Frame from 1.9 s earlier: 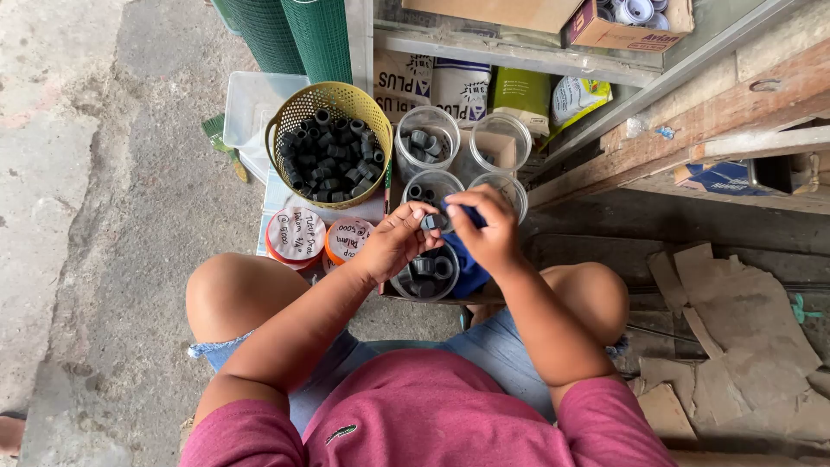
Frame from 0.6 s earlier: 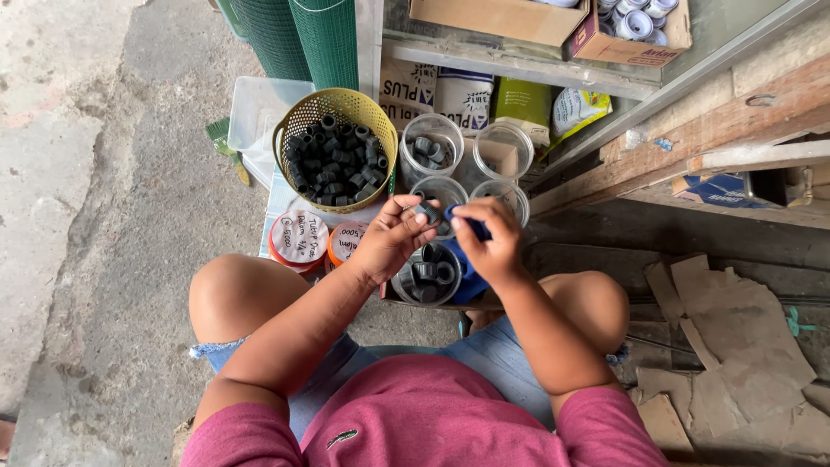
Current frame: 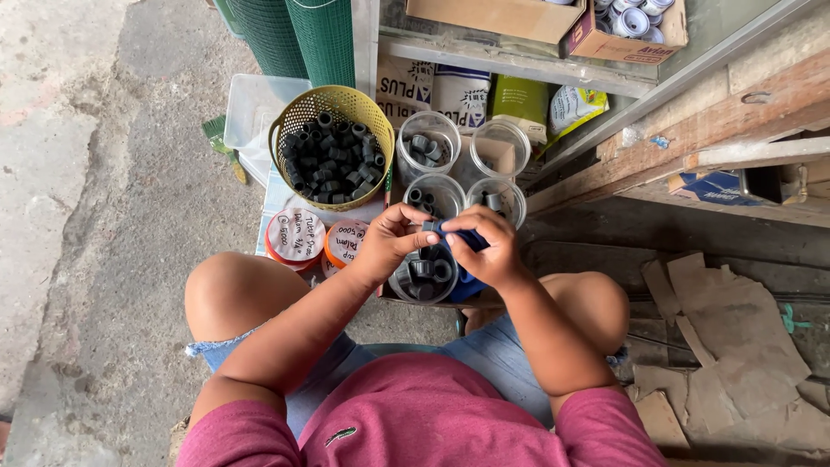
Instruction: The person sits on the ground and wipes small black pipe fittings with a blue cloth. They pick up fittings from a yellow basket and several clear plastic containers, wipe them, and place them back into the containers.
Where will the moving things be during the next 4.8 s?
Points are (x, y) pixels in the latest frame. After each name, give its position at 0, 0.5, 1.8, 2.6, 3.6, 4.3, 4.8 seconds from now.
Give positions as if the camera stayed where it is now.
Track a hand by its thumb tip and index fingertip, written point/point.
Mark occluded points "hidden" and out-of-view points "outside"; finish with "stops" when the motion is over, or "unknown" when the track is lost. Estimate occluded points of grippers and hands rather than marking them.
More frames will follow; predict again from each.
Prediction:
blue cloth: (467, 266) (469, 267) (470, 268) (471, 266) (476, 255) (472, 251) (442, 220)
small black pipe fitting: hidden hidden hidden hidden hidden (382, 154) (421, 213)
left hand: (434, 238)/(427, 219) (434, 231)/(426, 229) (444, 246)/(435, 236) (432, 234)/(429, 226) (327, 159)/(324, 145) (385, 160)/(384, 146) (413, 213)/(409, 212)
right hand: (448, 232)/(444, 228) (448, 237)/(443, 234) (454, 238)/(462, 215) (439, 241)/(441, 221) (481, 214)/(480, 196) (466, 224)/(493, 197) (451, 221)/(433, 200)

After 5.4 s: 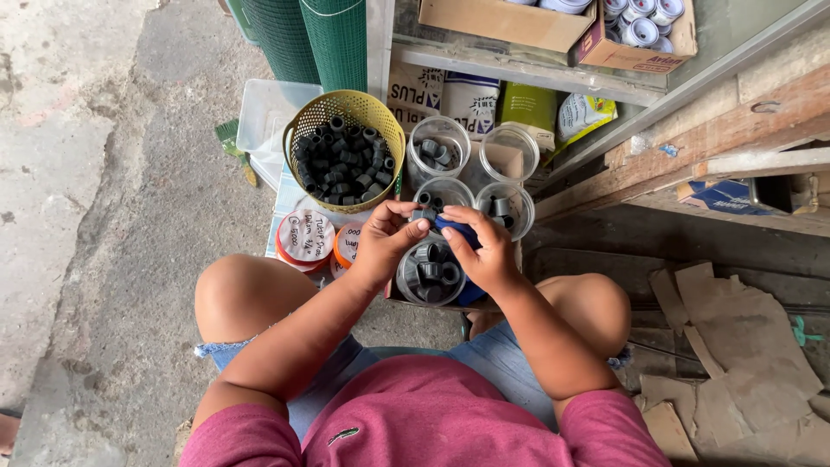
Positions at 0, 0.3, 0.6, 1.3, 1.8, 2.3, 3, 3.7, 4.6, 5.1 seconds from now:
blue cloth: (462, 239) (473, 266) (454, 237) (472, 271) (449, 243) (469, 269) (472, 292) (466, 274) (467, 264) (469, 278)
small black pipe fitting: (424, 218) (432, 224) (423, 217) (433, 231) (418, 218) (435, 231) (427, 225) (429, 227) (434, 218) (438, 232)
left hand: (425, 224)/(414, 208) (433, 231)/(424, 212) (422, 224)/(413, 212) (436, 243)/(427, 223) (419, 219)/(411, 210) (437, 244)/(430, 227) (429, 233)/(419, 215) (436, 245)/(418, 182) (427, 230)/(416, 195) (441, 247)/(439, 232)
right hand: (445, 227)/(446, 212) (448, 223)/(457, 209) (434, 235)/(439, 213) (450, 233)/(463, 223) (431, 235)/(433, 217) (444, 231)/(462, 226) (442, 228)/(439, 227) (444, 233)/(454, 218) (445, 228)/(456, 223) (450, 243)/(456, 233)

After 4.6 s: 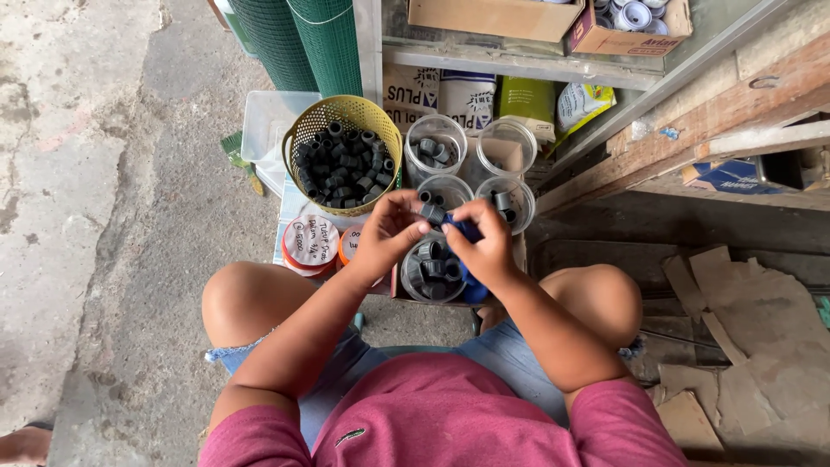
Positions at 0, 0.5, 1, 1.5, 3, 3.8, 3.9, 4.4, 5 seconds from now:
blue cloth: (468, 259) (471, 273) (461, 261) (453, 295) (439, 317) (448, 311) (448, 311) (437, 314) (437, 308)
small black pipe fitting: (433, 215) (437, 230) (435, 232) (444, 236) (433, 250) (419, 235) (422, 237) (436, 264) (429, 243)
left hand: (427, 228)/(415, 194) (441, 244)/(438, 230) (431, 240)/(431, 219) (426, 246)/(427, 213) (429, 258)/(429, 240) (414, 241)/(420, 226) (418, 245)/(420, 229) (435, 270)/(436, 246) (429, 255)/(431, 234)
right hand: (444, 225)/(455, 219) (451, 240)/(457, 229) (443, 247)/(450, 239) (449, 254)/(456, 244) (437, 267)/(448, 257) (457, 270)/(463, 251) (447, 268)/(456, 252) (451, 262)/(452, 255) (435, 255)/(440, 246)

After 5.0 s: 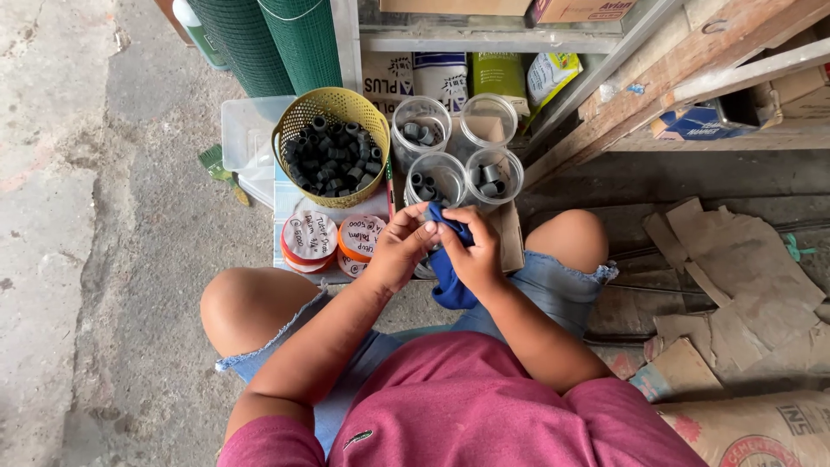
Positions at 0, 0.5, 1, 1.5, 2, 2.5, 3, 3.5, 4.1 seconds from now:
blue cloth: (449, 271) (448, 275) (451, 273) (453, 273) (468, 268) (474, 269) (475, 266) (471, 268) (464, 275)
left hand: (433, 225)/(431, 206) (424, 220)/(425, 207) (425, 219)/(430, 206) (430, 221)/(435, 204) (435, 228)/(433, 213) (440, 232)/(439, 214) (431, 228)/(433, 212) (428, 228)/(435, 218) (433, 230)/(445, 216)
right hand: (440, 222)/(444, 212) (440, 227)/(443, 221) (435, 226)/(441, 212) (441, 222)/(447, 214) (457, 219)/(458, 207) (463, 220)/(462, 214) (467, 219)/(466, 213) (457, 229)/(455, 223) (445, 227)/(446, 221)

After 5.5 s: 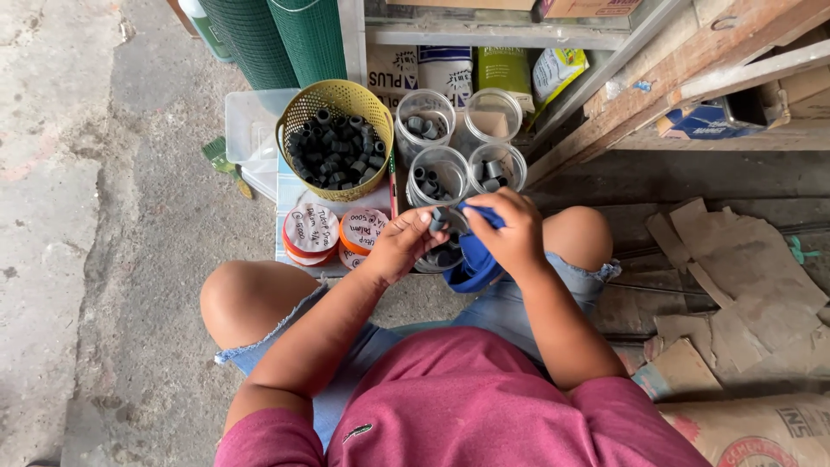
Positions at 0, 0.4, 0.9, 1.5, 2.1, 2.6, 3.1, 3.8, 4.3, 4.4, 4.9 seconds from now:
blue cloth: (476, 258) (474, 261) (474, 260) (460, 269) (462, 273) (459, 270) (468, 268) (466, 269) (459, 268) (461, 268) (477, 274)
small black pipe fitting: (440, 221) (452, 224) (430, 216) (432, 218) (436, 217) (433, 216) (444, 224) (442, 226) (440, 218) (440, 219) (451, 235)
left hand: (428, 216)/(441, 209) (439, 229)/(446, 213) (424, 221)/(428, 201) (430, 224)/(430, 205) (431, 222)/(426, 211) (428, 215)/(423, 208) (443, 234)/(434, 217) (442, 233)/(435, 215) (442, 230)/(435, 207) (440, 229)/(433, 207) (455, 245)/(453, 226)
right hand: (468, 209)/(466, 202) (463, 204)/(463, 199) (474, 212)/(475, 204) (449, 225)/(452, 218) (450, 222)/(451, 216) (444, 229)/(444, 213) (457, 223)/(460, 215) (455, 232)/(457, 224) (445, 238)/(462, 212) (457, 231)/(462, 217) (465, 235)/(463, 230)

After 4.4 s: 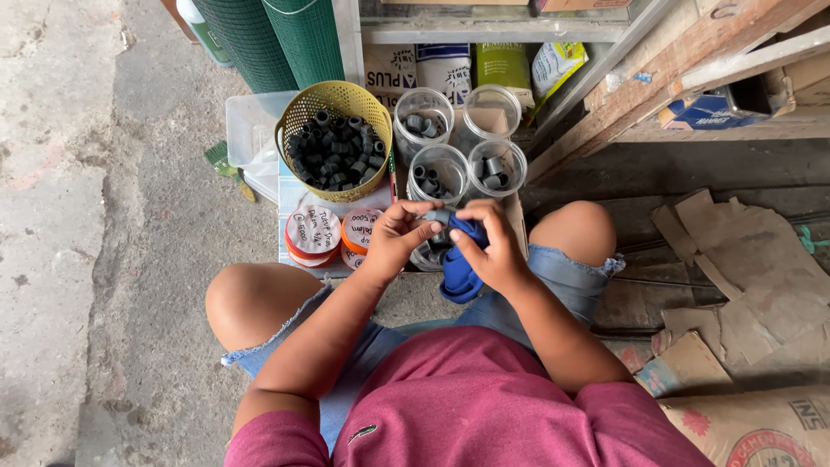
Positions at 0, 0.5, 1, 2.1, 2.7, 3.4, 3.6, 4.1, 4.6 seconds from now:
blue cloth: (460, 266) (478, 272) (463, 271) (458, 270) (460, 272) (457, 272) (452, 274) (461, 273) (468, 270)
small black pipe fitting: (440, 217) (451, 233) (444, 218) (442, 211) (441, 212) (440, 210) (439, 213) (422, 203) (419, 203)
left hand: (439, 228)/(432, 205) (454, 243)/(452, 224) (445, 225)/(440, 206) (438, 224)/(434, 198) (437, 220)/(439, 205) (433, 216)/(441, 198) (436, 220)/(435, 207) (428, 208)/(436, 196) (405, 200)/(413, 197)

